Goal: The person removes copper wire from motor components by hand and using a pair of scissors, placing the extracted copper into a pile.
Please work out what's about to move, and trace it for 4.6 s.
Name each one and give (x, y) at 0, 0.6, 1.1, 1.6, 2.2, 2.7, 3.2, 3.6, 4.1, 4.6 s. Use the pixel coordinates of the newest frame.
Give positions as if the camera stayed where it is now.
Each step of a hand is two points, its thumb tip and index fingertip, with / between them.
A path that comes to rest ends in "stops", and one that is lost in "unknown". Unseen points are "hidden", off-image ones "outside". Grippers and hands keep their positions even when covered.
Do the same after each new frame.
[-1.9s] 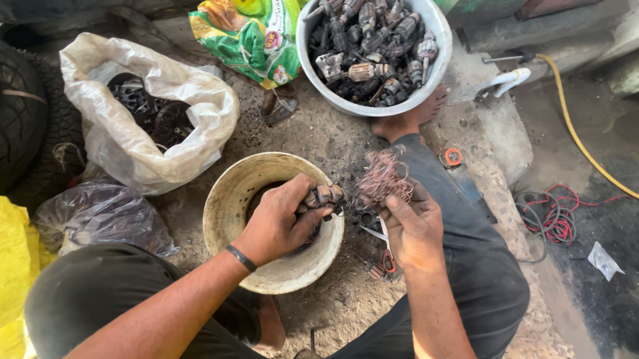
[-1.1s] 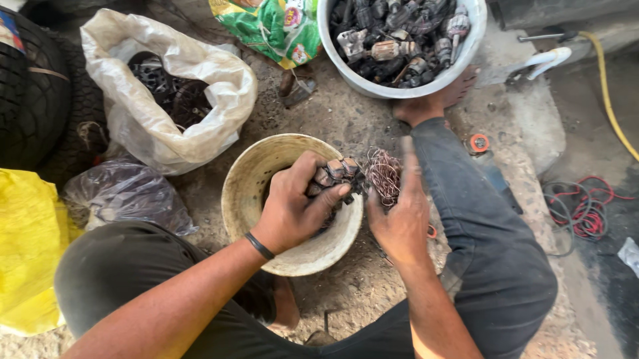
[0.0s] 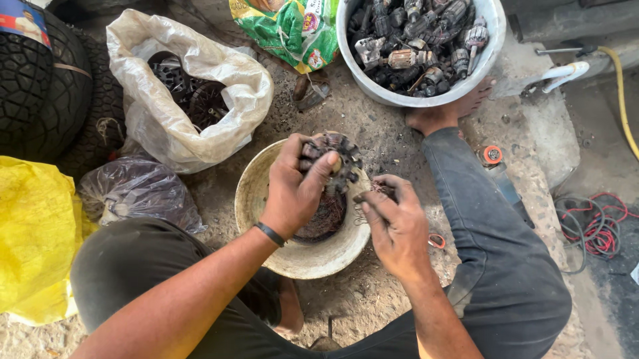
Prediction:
round slotted motor stator: (329, 163) (327, 159) (312, 140) (307, 138) (297, 131) (280, 128) (296, 137) (280, 128) (276, 129) (292, 159)
tangled copper wire bundle: (376, 196) (390, 202) (388, 202) (384, 203) (399, 206) (413, 197) (441, 199) (433, 204) (451, 256) (448, 193)
left hand: (335, 152)/(320, 155) (327, 146)/(317, 154) (319, 138)/(298, 134) (289, 120)/(298, 131) (276, 114)/(286, 125) (266, 109)/(277, 117) (304, 132)/(287, 131) (273, 110)/(270, 119) (279, 114)/(270, 122) (293, 152)/(287, 158)
right hand: (364, 205)/(362, 195) (392, 194)/(389, 187) (378, 209)/(371, 206) (383, 201)/(381, 194) (405, 198)/(400, 193) (420, 188)/(415, 182) (466, 180)/(459, 177) (454, 186)/(434, 168) (461, 226)/(413, 183) (485, 181)/(463, 183)

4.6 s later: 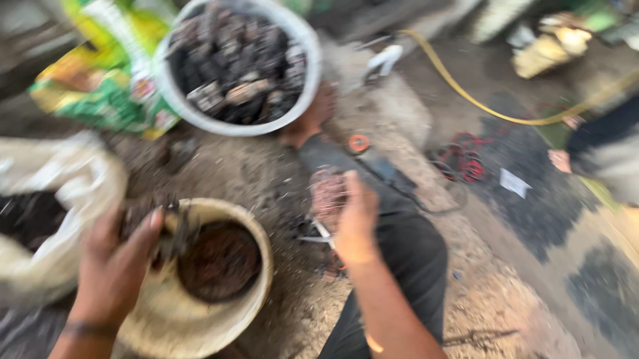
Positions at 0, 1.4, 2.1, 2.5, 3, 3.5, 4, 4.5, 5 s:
round slotted motor stator: (160, 229) (198, 213) (192, 223) (181, 212) (192, 210) (168, 207) (160, 200) (195, 211) (214, 226)
tangled copper wire bundle: (329, 194) (228, 293) (262, 273) (269, 251) (285, 243) (285, 255) (285, 269) (313, 209) (322, 210)
left hand: (156, 222)/(154, 230) (183, 209)/(192, 208) (184, 214)/(187, 209) (200, 205)/(183, 201) (183, 197)/(180, 199) (151, 194)/(159, 196) (148, 189)/(152, 193) (202, 203)/(191, 199) (220, 221)/(205, 220)
right hand: (351, 173)/(337, 181) (235, 254)/(218, 232) (264, 241)/(248, 242) (270, 226)/(265, 226) (290, 209)/(284, 219) unknown

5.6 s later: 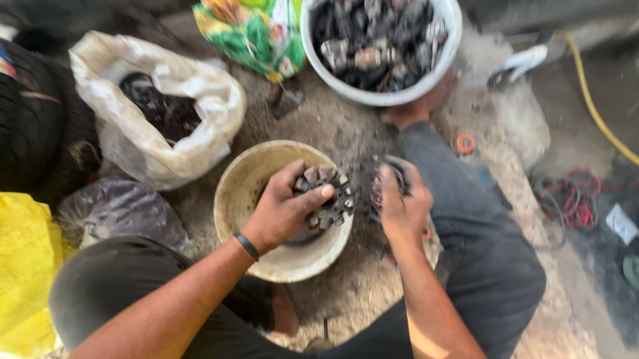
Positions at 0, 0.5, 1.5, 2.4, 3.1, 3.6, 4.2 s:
round slotted motor stator: (324, 197) (313, 183) (294, 174) (298, 181) (323, 201) stops
tangled copper wire bundle: (385, 189) (356, 222) (368, 235) (332, 257) (360, 239) (361, 248) (356, 258)
left hand: (330, 189)/(322, 182) (309, 170)/(309, 172) (284, 154)/(291, 163) (287, 161)/(292, 167) (319, 183)/(322, 187) (323, 185)/(323, 188) (322, 185)/(325, 193)
right hand: (386, 171)/(390, 162) (332, 231)/(354, 204) (371, 207)/(361, 202) (314, 267)/(321, 261) (347, 228)/(354, 188) (361, 214)/(362, 216) (360, 221)/(363, 227)

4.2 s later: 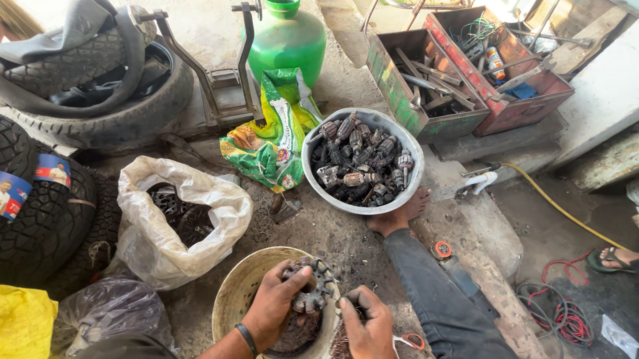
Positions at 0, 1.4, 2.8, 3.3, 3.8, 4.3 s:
round slotted motor stator: (310, 285) (294, 276) (287, 276) (291, 269) (282, 260) (285, 263)
tangled copper wire bundle: (342, 340) hidden hidden (343, 336) (348, 320) (366, 308)
left hand: (308, 266)/(310, 274) (287, 260)/(291, 268) (289, 260)/(287, 263) (293, 254)/(287, 260) (284, 247)/(271, 258) (278, 247)/(281, 253)
right hand: (344, 301)/(347, 307) (327, 304)/(326, 300) (311, 330)/(325, 321) (334, 293)/(333, 295) (347, 285)/(348, 296) (376, 274)/(386, 295)

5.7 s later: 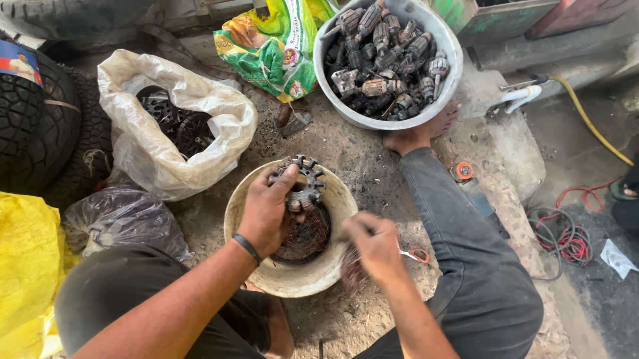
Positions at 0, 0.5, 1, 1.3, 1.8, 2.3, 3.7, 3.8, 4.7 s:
round slotted motor stator: (300, 183) (288, 166) (306, 189) (306, 199) (312, 206) (305, 189) (286, 176) (293, 183) (267, 167)
tangled copper wire bundle: (353, 266) (374, 247) (378, 266) (381, 259) (368, 277) (361, 276) (386, 270) (397, 252) (419, 249)
left hand: (294, 171)/(296, 174) (281, 153)/(285, 161) (294, 170)/(304, 177) (308, 183)/(303, 188) (312, 187)/(312, 193) (303, 174)/(304, 182) (272, 156)/(282, 167) (283, 162)/(286, 172) (262, 152)/(260, 157)
right hand: (345, 226)/(346, 241) (361, 219)/(367, 227) (380, 220)/(379, 231) (402, 230)/(405, 242) (345, 245)/(346, 227) (346, 234)/(353, 242) (378, 231)/(382, 247) (407, 210)/(407, 226) (455, 211)/(445, 231)

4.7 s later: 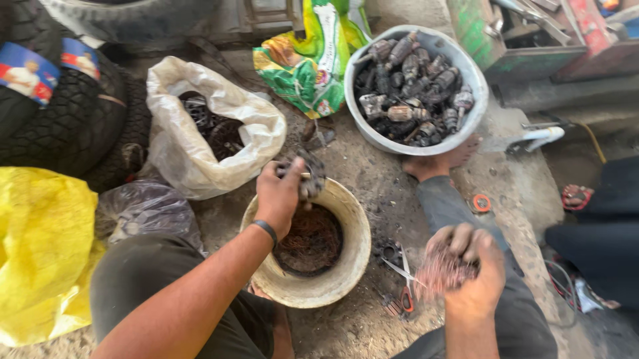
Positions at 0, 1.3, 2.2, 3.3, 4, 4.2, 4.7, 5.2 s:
round slotted motor stator: (302, 177) (377, 241) (340, 202) (340, 208) (308, 175) (274, 155) (290, 150) (397, 262)
tangled copper wire bundle: (442, 272) (436, 216) (375, 223) (351, 249) (370, 293) (395, 258) (405, 263) outside
left hand: (300, 162)/(296, 167) (378, 240)/(377, 221) (343, 196)/(335, 201) (340, 202)/(329, 202) (312, 167)/(301, 167) (274, 141)/(269, 145) (294, 137)/(285, 138) (396, 266)/(385, 256)
right hand: (482, 240)/(469, 259) (454, 225)/(465, 219) (398, 235)/(405, 216) (332, 267)/(377, 201) (373, 312)/(401, 220) (384, 264)/(400, 220) (406, 278)/(407, 234) outside

